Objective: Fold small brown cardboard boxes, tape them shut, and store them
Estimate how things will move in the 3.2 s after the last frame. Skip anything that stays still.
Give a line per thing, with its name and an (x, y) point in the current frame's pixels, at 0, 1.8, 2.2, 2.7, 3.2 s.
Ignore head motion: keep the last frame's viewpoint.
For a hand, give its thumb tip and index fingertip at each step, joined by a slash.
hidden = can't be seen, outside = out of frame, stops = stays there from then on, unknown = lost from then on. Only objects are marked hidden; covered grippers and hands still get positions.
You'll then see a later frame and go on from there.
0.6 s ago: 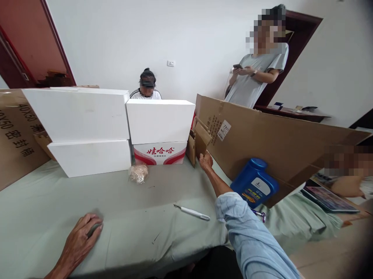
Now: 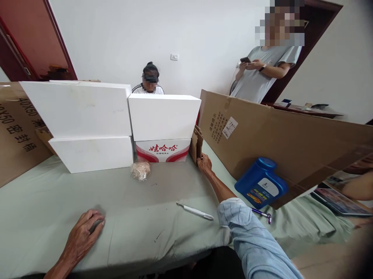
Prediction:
white utility knife: (196, 212) (196, 212) (196, 212) (188, 203) (188, 201)
left hand: (103, 221)/(103, 221) (97, 217)/(101, 216) (78, 218)/(83, 218) (96, 233)/(98, 220) (164, 269)/(163, 241)
right hand: (195, 157)/(198, 154) (178, 199)/(180, 198) (202, 192)/(201, 192) (188, 202)/(188, 204) (187, 200)/(187, 201)

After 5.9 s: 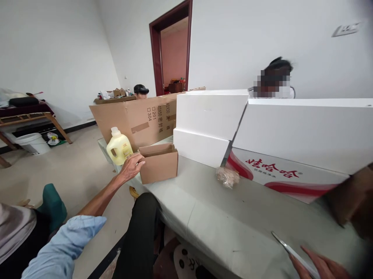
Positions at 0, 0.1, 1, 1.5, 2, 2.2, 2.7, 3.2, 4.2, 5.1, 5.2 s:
small brown cardboard box: (159, 164) (163, 172) (208, 230) (206, 217) (205, 222) (205, 225) (207, 234) (203, 235) (198, 229) (205, 239) (206, 241)
white utility knife: hidden hidden outside outside outside outside outside (305, 269) (247, 260) (234, 257) (234, 257)

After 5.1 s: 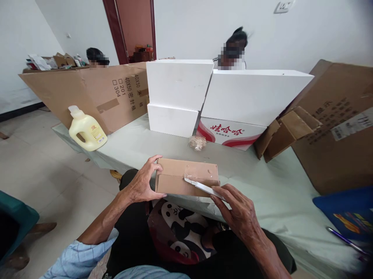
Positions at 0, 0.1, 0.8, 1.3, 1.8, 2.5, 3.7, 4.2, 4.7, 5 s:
small brown cardboard box: (187, 178) (187, 179) (188, 180) (187, 181) (183, 176) (183, 178) (178, 185) (177, 187) (178, 184) (177, 182)
white utility knife: (205, 188) (206, 188) (204, 190) (204, 189) (252, 187) (245, 200) stops
left hand: (163, 193)/(161, 173) (163, 193)/(161, 173) (164, 193)/(162, 175) (163, 194)/(163, 173) (160, 192)/(159, 167) (161, 183)/(162, 164) (161, 178)/(167, 166) (160, 188)/(169, 172) (174, 183)/(181, 178) (178, 184)/(180, 182)
right hand: (214, 194)/(212, 190) (214, 194)/(212, 190) (214, 196)/(210, 192) (219, 194)/(215, 193) (255, 191)/(254, 193) (205, 187)/(206, 175) (191, 190)/(202, 194) (195, 191)/(205, 195) (196, 189)/(204, 192) (196, 183)/(202, 186)

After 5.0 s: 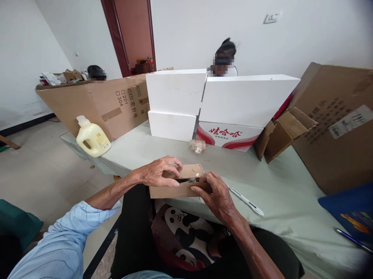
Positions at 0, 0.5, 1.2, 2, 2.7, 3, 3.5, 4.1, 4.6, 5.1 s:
small brown cardboard box: (177, 182) (177, 178) (177, 174) (175, 172) (178, 181) (189, 184) (197, 179) (194, 180) (195, 180) (206, 175)
left hand: (177, 184)/(179, 183) (179, 183)/(180, 180) (179, 180)/(181, 186) (179, 167)/(177, 166) (191, 138)/(190, 136) (202, 141)/(199, 140) (201, 143)/(199, 141) (199, 147)/(198, 139) (201, 142)/(198, 140) (202, 141)/(199, 141)
right hand: (194, 184)/(201, 186) (193, 176)/(196, 178) (191, 169)/(195, 174) (192, 163)/(192, 161) (192, 183)/(192, 183) (193, 190)/(194, 189) (196, 192)/(196, 193) (191, 192)/(194, 193) (192, 192)/(195, 192) (216, 160)/(213, 164)

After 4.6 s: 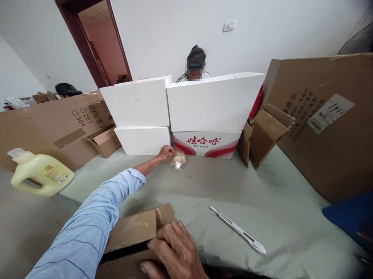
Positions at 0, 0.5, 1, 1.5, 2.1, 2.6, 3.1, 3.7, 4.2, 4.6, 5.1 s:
small brown cardboard box: (136, 243) (144, 267) stops
crumpled ball of clear tape: (178, 160) (177, 161) (179, 166) (182, 165) (181, 160) (181, 177) (182, 175) (186, 179) (185, 187) (183, 186) (185, 199)
left hand: (178, 153)/(176, 151) (178, 154)/(175, 154) (181, 160)/(176, 160) (183, 171)/(187, 160) (180, 165)/(187, 155) (170, 173)/(188, 173) (185, 184)/(184, 171) (190, 194)/(190, 173) (191, 192)/(191, 182) (189, 188)/(187, 182) (185, 193)/(194, 196)
right hand: (147, 253)/(152, 251) (183, 186)/(180, 192) (186, 173)/(190, 167) (203, 166)/(203, 173) (213, 165)/(213, 170) (200, 174)/(199, 180) (193, 182)/(194, 188) (187, 186)/(191, 194) (187, 188)/(190, 195) (185, 187)/(193, 194) (187, 188)/(189, 191)

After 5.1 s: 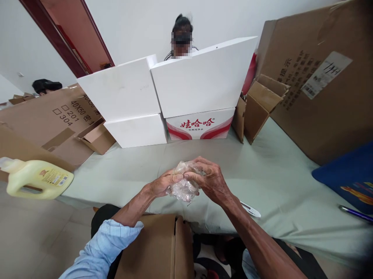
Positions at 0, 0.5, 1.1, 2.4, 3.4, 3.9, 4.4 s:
crumpled ball of clear tape: (184, 182) (180, 169) (177, 157) (181, 168) (178, 162) (182, 165) (174, 156)
left hand: (182, 177)/(192, 178) (182, 169)/(176, 160) (179, 157)/(171, 151) (183, 169)/(179, 162) (179, 158)/(174, 154) (180, 164)/(179, 159) (171, 159)/(167, 156)
right hand: (184, 171)/(187, 175) (193, 162)/(196, 154) (184, 168)/(188, 159) (193, 163)/(190, 168) (185, 169)/(185, 161) (183, 168)/(184, 160) (182, 169)/(183, 166)

